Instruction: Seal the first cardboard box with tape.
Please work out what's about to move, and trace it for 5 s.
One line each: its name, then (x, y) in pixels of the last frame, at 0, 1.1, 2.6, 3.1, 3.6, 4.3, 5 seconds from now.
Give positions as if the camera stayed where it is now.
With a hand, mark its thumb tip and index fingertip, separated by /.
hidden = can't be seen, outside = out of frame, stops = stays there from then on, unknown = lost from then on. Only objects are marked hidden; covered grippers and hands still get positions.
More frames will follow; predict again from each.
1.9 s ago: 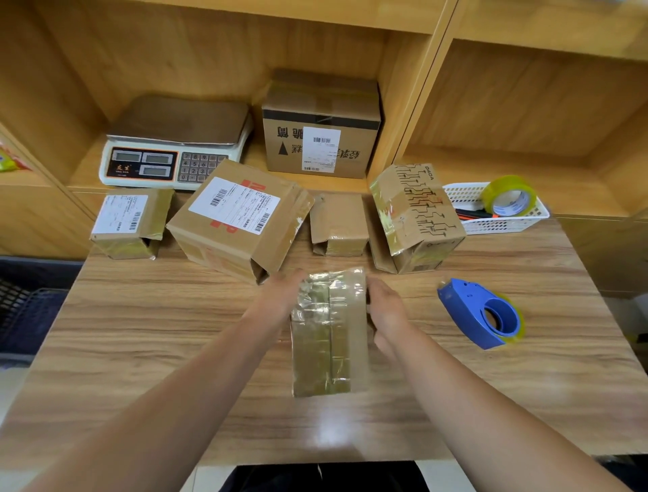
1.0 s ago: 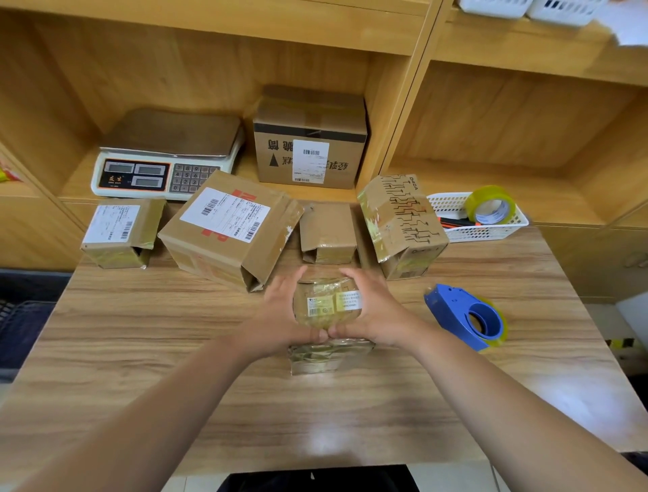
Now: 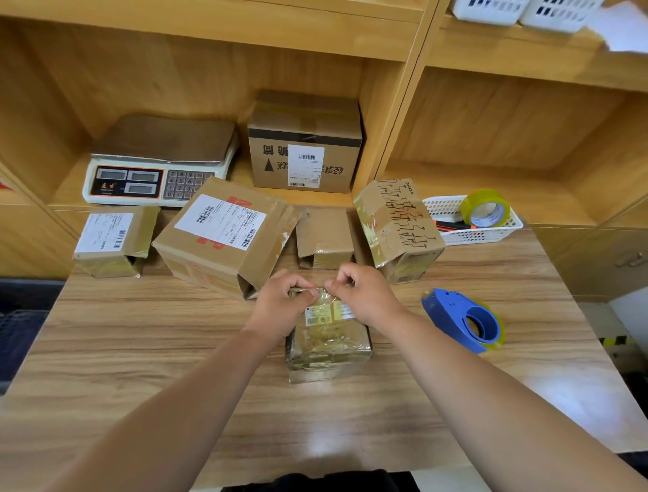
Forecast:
small taped Machenike cardboard box: (329, 333) (326, 333) (327, 334) (322, 319) (319, 320) (317, 323) (313, 319)
left hand: (318, 291)/(317, 294) (301, 278)/(315, 285) (296, 270)/(288, 292) (315, 326)/(298, 286) (317, 355)/(302, 314) (304, 354)/(301, 308) (301, 309)/(280, 315)
right hand: (324, 283)/(343, 292) (309, 285)/(324, 295) (343, 284)/(350, 304) (353, 301)/(354, 300) (307, 345)/(361, 283) (325, 300)/(349, 287) (319, 294)/(357, 288)

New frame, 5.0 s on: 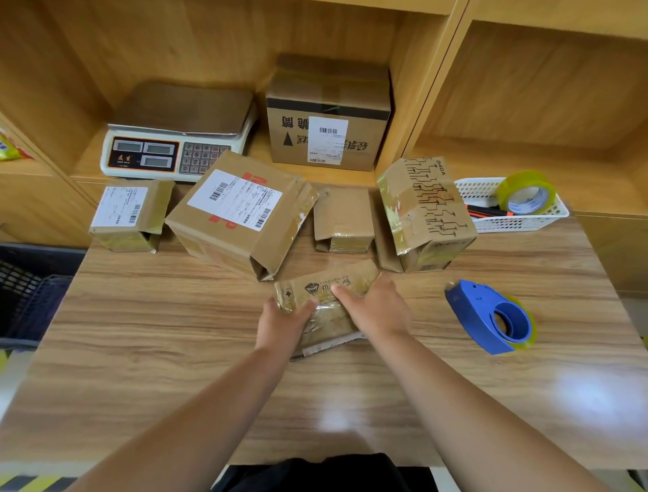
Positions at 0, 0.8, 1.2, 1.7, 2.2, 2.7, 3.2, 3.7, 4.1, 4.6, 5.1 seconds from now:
small taped Machenike cardboard box: (327, 307) (321, 307) (323, 309) (324, 309) (330, 309) (332, 310) (332, 312) (346, 312) (371, 303) (381, 323) (373, 327)
left hand: (315, 297)/(293, 300) (296, 290)/(287, 305) (288, 291)/(285, 299) (287, 291)/(285, 299) (328, 305)/(279, 292) (304, 302)/(300, 306) (297, 299)/(295, 307) (303, 304)/(312, 317) (329, 305)/(286, 283) (394, 348)/(361, 250) (376, 308)/(365, 267)
right hand: (334, 282)/(376, 277) (319, 285)/(381, 258) (330, 283)/(370, 267) (326, 299)/(382, 265) (336, 300)/(383, 285) (382, 295)/(374, 296) (384, 295)/(377, 293) (394, 300)/(382, 311) (390, 308)/(405, 249) (379, 353)/(383, 254) (369, 313)/(372, 270)

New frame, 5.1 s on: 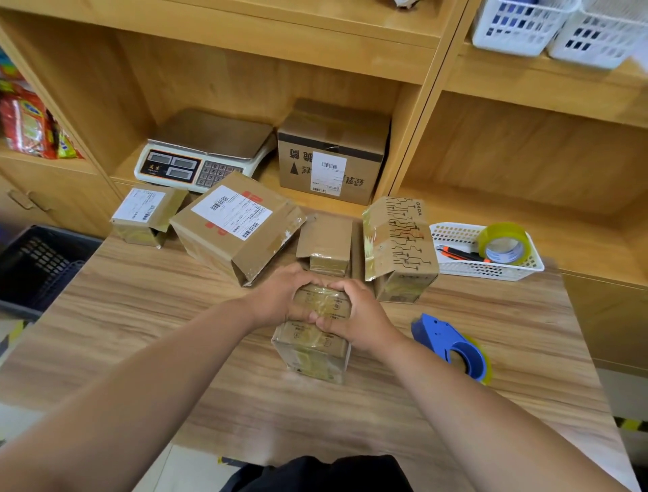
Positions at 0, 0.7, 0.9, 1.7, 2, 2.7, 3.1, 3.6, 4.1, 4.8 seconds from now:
small taped Machenike cardboard box: (316, 335) (311, 333) (309, 333) (315, 331) (315, 331) (307, 314) (305, 315) (297, 319) (298, 322) (298, 346)
left hand: (321, 318)/(322, 282) (311, 285)/(322, 285) (309, 282)/(322, 284) (318, 320)/(300, 272) (313, 327)/(306, 287) (259, 312)/(256, 318) (259, 329)/(267, 336) (266, 328)/(269, 331) (259, 323)/(268, 326) (254, 331)/(261, 335)
right hand: (312, 320)/(325, 285) (318, 296)/(324, 286) (302, 321)/(322, 279) (309, 283)/(333, 293) (320, 300)/(322, 289) (304, 307)/(309, 305) (283, 364)/(282, 361) (335, 298)/(338, 269) (337, 304)/(342, 291) (339, 303)/(340, 318)

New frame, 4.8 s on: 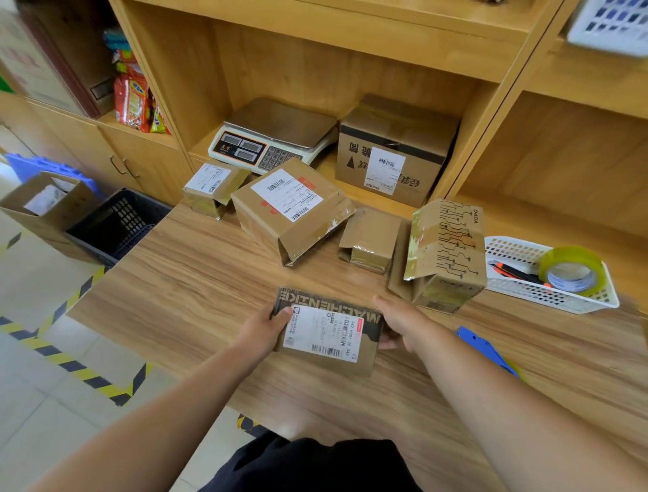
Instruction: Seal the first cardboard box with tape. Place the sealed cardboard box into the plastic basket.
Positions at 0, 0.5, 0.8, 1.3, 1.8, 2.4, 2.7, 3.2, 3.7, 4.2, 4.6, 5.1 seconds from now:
small taped Machenike cardboard box: (326, 330) (320, 323) (298, 328) (152, 317) (33, 286) outside outside (26, 199) (95, 215) (148, 237) (160, 238) (142, 225)
left hand: (288, 306)/(294, 312) (293, 306)/(287, 316) (254, 314)/(252, 326) (39, 325)/(49, 338) outside outside outside outside (38, 185)/(45, 185) (107, 212)/(110, 209) (126, 220)/(126, 215) (109, 208)/(116, 208)
right hand: (374, 296)/(371, 312) (353, 307)/(351, 317) (329, 304)/(327, 314) (139, 292)/(147, 304) outside/(5, 266) outside outside outside (58, 182)/(67, 180) (128, 224)/(136, 222) (142, 233)/(150, 227) (122, 216)/(132, 213)

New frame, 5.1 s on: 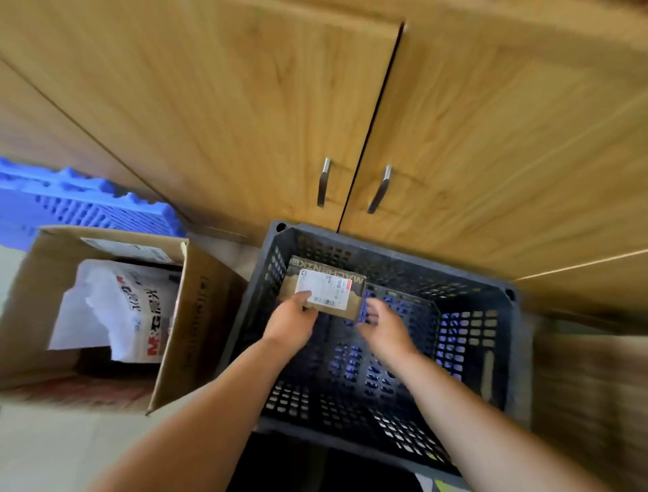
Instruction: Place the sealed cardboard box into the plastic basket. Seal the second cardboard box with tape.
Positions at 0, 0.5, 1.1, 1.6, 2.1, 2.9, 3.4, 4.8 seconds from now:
left hand: (310, 306)/(308, 289) (496, 304)/(471, 271) unknown
right hand: (357, 323)/(361, 299) outside/(624, 363) unknown

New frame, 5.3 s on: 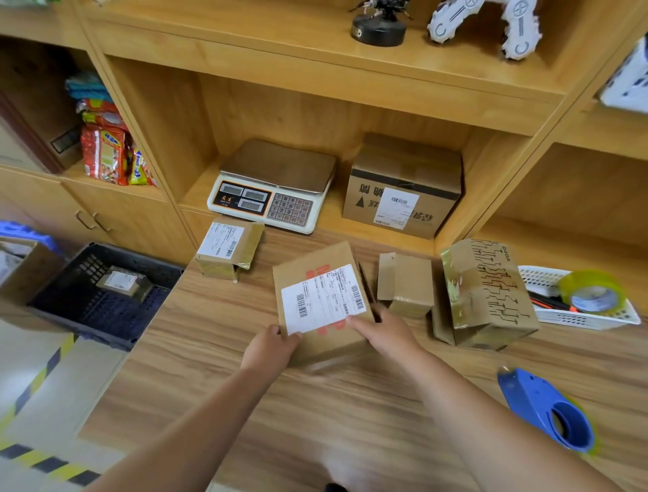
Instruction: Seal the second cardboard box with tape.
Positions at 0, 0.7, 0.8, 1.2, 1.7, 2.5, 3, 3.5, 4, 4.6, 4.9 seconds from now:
larger cardboard box with white label and red print: (323, 304) (307, 333) (306, 335) (302, 334) (304, 333) (319, 350) (322, 351) (329, 320) (324, 319) (320, 308) (309, 295)
left hand: (297, 332)/(284, 337) (287, 307)/(252, 296) (289, 306)/(265, 300) (302, 329)/(275, 315) (302, 339)/(277, 308) (335, 336)/(312, 314) (332, 336)/(301, 312) (319, 325)/(291, 285) (314, 342)/(287, 316) (286, 327)/(278, 317) (325, 339)/(277, 302)
right hand: (343, 317)/(355, 313) (314, 362)/(338, 297) (311, 367)/(341, 302) (325, 352)/(335, 310) (330, 342)/(331, 321) (338, 359)/(358, 365) (341, 332)/(351, 326) (339, 322)/(366, 270) (323, 327)/(342, 286) (314, 317)/(330, 279) (297, 318)/(316, 279)

